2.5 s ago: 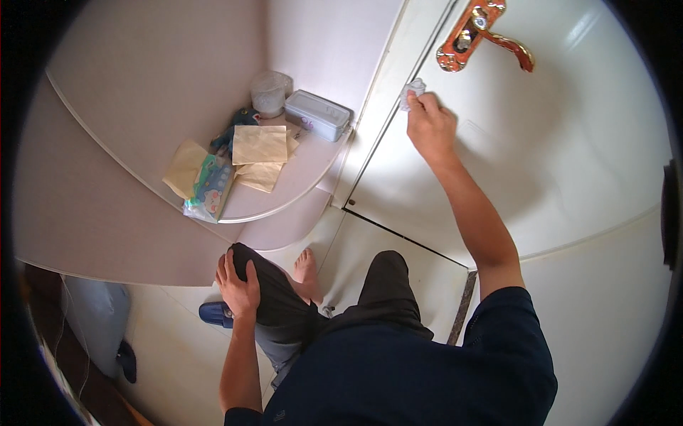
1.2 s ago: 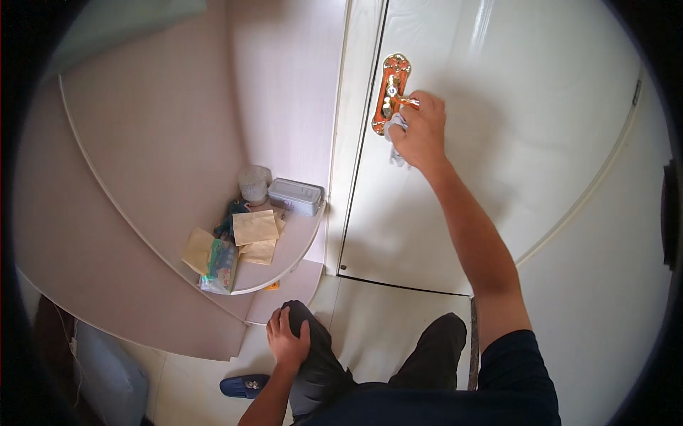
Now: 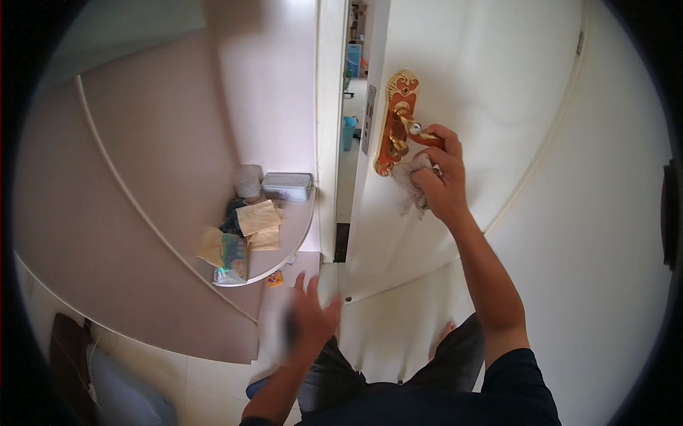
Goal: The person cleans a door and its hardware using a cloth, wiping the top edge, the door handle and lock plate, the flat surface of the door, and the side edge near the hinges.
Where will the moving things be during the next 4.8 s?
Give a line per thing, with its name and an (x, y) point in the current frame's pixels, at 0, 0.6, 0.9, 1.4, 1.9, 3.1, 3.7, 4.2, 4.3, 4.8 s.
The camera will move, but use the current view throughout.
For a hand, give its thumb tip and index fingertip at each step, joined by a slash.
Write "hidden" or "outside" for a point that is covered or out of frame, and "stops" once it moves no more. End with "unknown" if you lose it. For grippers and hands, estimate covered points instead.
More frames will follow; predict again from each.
light grey cleaning cloth: (410, 183) (556, 294) (569, 326) (580, 355) (580, 356) (610, 345) (595, 351) (575, 361) (590, 352) (570, 364)
white door with ornate gold handles: (459, 144) (513, 191) (552, 230) (561, 249) (561, 241) (552, 223) (547, 228) (544, 231) (548, 233) (552, 237)
left hand: (336, 299)/(315, 276) (466, 299)/(452, 263) (493, 333)/(492, 295) (509, 355)/(519, 315) (515, 363)/(522, 323) (509, 363)/(511, 329) (512, 364)/(510, 331) (508, 363)/(504, 329) (512, 364)/(509, 329) (517, 366)/(515, 331)
right hand: (422, 172)/(416, 161) (561, 298)/(576, 281) (566, 321)/(585, 313) (580, 350)/(594, 342) (579, 354)/(593, 348) (607, 346)/(620, 343) (592, 354)/(607, 348) (573, 362)/(587, 357) (590, 351)/(603, 346) (568, 366)/(580, 361)

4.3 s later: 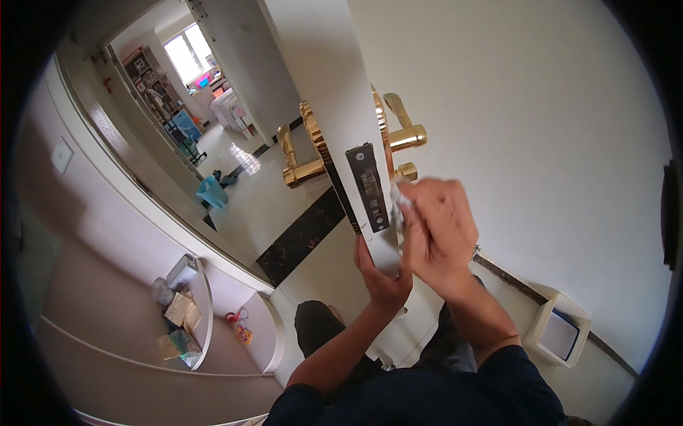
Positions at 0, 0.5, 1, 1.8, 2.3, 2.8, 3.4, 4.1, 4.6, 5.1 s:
light grey cleaning cloth: (398, 206) (404, 230) (402, 232) (393, 173) (394, 209) (392, 223) (390, 226) (397, 229) (390, 224) (384, 229)
white door with ornate gold handles: (350, 133) (354, 134) (360, 133) (356, 130) (364, 130) (349, 129) (320, 140) (291, 124) (288, 106) (291, 95)
left hand: (408, 257)/(361, 238) (411, 256)/(364, 237) (405, 258)/(365, 234) (400, 261)/(361, 239) (400, 259)/(363, 234) (405, 256)/(360, 234) (391, 245)/(373, 224) (391, 257)/(344, 242) (393, 260)/(341, 248) (390, 259)/(338, 247)
right hand: (407, 201)/(404, 188) (413, 230)/(410, 219) (410, 229)/(409, 214) (405, 159)/(400, 145) (408, 196)/(401, 185) (401, 218)/(397, 208) (403, 228)/(401, 217) (400, 223)/(401, 211) (390, 221)/(387, 207) (385, 222)/(384, 209)

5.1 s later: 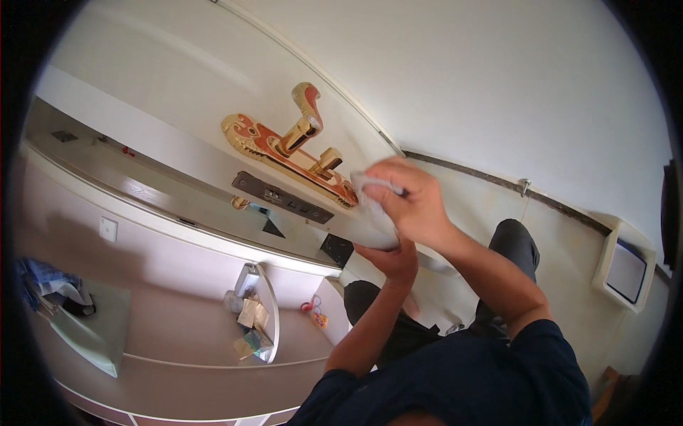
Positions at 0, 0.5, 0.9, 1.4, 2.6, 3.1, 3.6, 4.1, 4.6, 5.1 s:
light grey cleaning cloth: (369, 200) (355, 172) (342, 176) (310, 168) (305, 202) (311, 210) (323, 211) (346, 149) (346, 148) (372, 198)
white door with ornate gold handles: (256, 106) (261, 99) (252, 111) (234, 130) (241, 156) (237, 159) (258, 153) (292, 138) (319, 112) (326, 113)
left hand: (407, 223)/(354, 223) (408, 223)/(354, 224) (404, 227)/(349, 231) (389, 236)/(344, 243) (361, 249)/(331, 255) (362, 248)/(330, 253) (370, 241)/(346, 238) (416, 227)/(375, 223) (427, 221)/(382, 216) (427, 233)/(388, 215)
right hand: (369, 192)/(362, 180) (351, 171)/(345, 157) (344, 171)/(335, 156) (317, 170)/(306, 156) (307, 195)/(294, 199) (317, 204)/(304, 201) (329, 219)/(318, 207) (356, 146)/(344, 131) (371, 159)/(335, 135) (390, 203)/(368, 185)

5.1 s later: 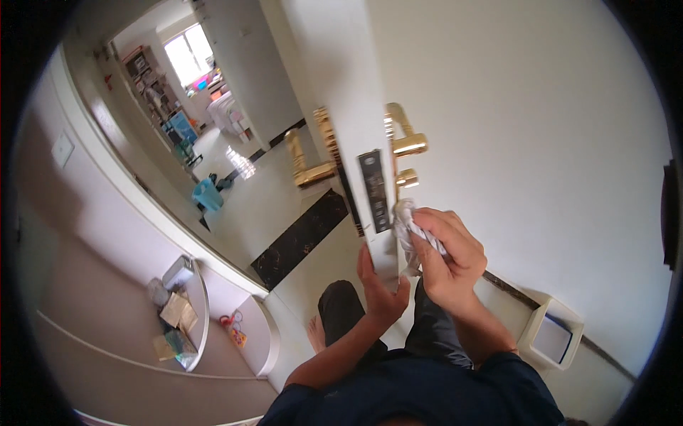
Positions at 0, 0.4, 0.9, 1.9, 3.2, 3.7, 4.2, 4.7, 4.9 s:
light grey cleaning cloth: (410, 229) (389, 258) (376, 207) (401, 179) (407, 199) (407, 190) (415, 191) (417, 189) (428, 182)
white door with ornate gold handles: (354, 138) (353, 126) (345, 120) (385, 127) (377, 147) (377, 135) (390, 106) (401, 103) (380, 113)
left hand: (402, 274)/(373, 249) (393, 282)/(376, 255) (374, 232)/(365, 212) (427, 207)/(401, 177) (407, 211)/(401, 190) (407, 198)/(400, 180) (416, 200)/(411, 182) (413, 203)/(411, 188) (423, 184)/(415, 166)
right hand: (420, 237)/(415, 217) (400, 277)/(386, 250) (418, 260)/(430, 215) (438, 235)/(466, 201) (440, 234)/(483, 197) (445, 236)/(489, 204) (451, 236)/(492, 205) (453, 240)/(484, 212) (458, 240)/(491, 210)

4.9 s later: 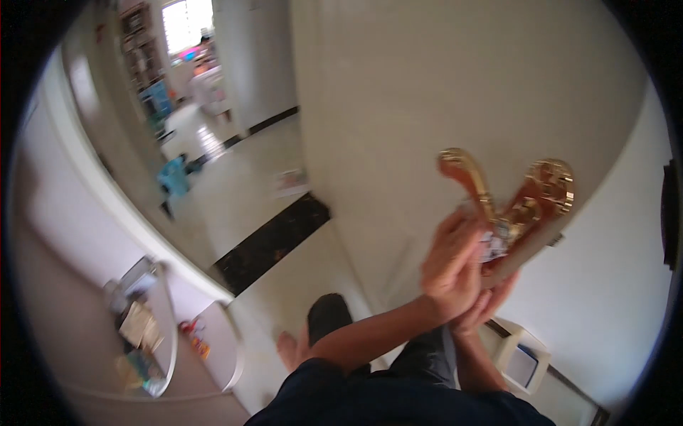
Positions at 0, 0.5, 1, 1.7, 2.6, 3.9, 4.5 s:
light grey cleaning cloth: (489, 242) (492, 239) (465, 255) (506, 237) (546, 195) (579, 169) (487, 158)
white door with ornate gold handles: (438, 144) (413, 153) (447, 156) (456, 142) (453, 129) (455, 87) (462, 79)
left hand: (479, 241)/(481, 223) (495, 276)/(495, 256) (473, 285)/(477, 277) (509, 263)/(522, 255) (541, 259)/(575, 208) (552, 184)/(573, 158) (480, 160)/(484, 157)
right hand: (487, 292)/(516, 263) (477, 289)/(502, 262) (471, 290)/(501, 264) (460, 272)/(484, 256) (470, 289)/(491, 265) (477, 285)/(507, 264) (468, 291)/(500, 269)

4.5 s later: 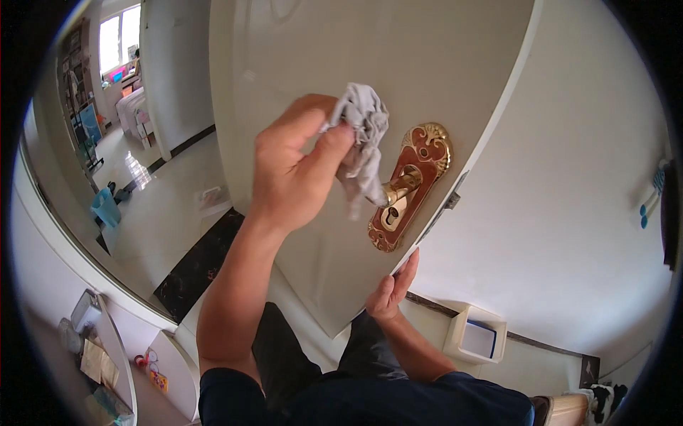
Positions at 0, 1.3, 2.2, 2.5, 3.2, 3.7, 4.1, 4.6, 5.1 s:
light grey cleaning cloth: (362, 136) (350, 143) (327, 143) (325, 147) (331, 191) (327, 210) (373, 222) (390, 222) (383, 222)
white door with ornate gold handles: (357, 75) (348, 103) (371, 110) (363, 119) (358, 134) (358, 143) (342, 162) (354, 150) (359, 151)
left hand: (353, 139)/(360, 137) (339, 167)/(353, 152) (315, 133)/(333, 124) (309, 129)/(328, 130) (312, 186)/(318, 171) (326, 228)/(333, 210) (365, 230)/(364, 205) (377, 226)/(373, 198) (365, 222)/(374, 197)
right hand: (387, 274)/(418, 248) (390, 274)/(421, 246) (390, 276)/(419, 245) (389, 277)/(418, 246) (385, 281)/(399, 246) (386, 282)/(395, 249) (386, 286)/(396, 250) (382, 282)/(387, 248) (386, 284)/(388, 252)

